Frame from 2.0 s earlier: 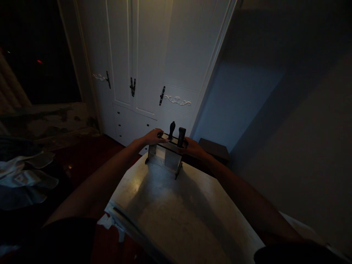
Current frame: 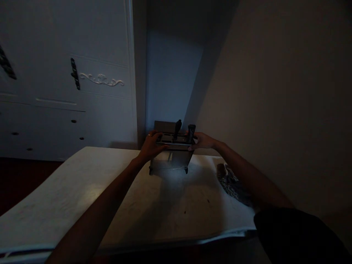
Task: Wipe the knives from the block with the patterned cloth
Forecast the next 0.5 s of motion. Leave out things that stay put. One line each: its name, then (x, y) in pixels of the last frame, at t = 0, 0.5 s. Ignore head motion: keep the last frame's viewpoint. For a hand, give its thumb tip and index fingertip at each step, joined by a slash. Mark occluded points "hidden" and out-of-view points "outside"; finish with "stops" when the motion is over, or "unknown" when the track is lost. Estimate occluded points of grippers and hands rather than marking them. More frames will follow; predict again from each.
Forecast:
metal knife block with black-handled knives: (172, 153) (202, 152)
left hand: (168, 147)/(163, 135) (198, 147)/(195, 135)
right hand: (190, 150)/(185, 140) (220, 149)/(212, 135)

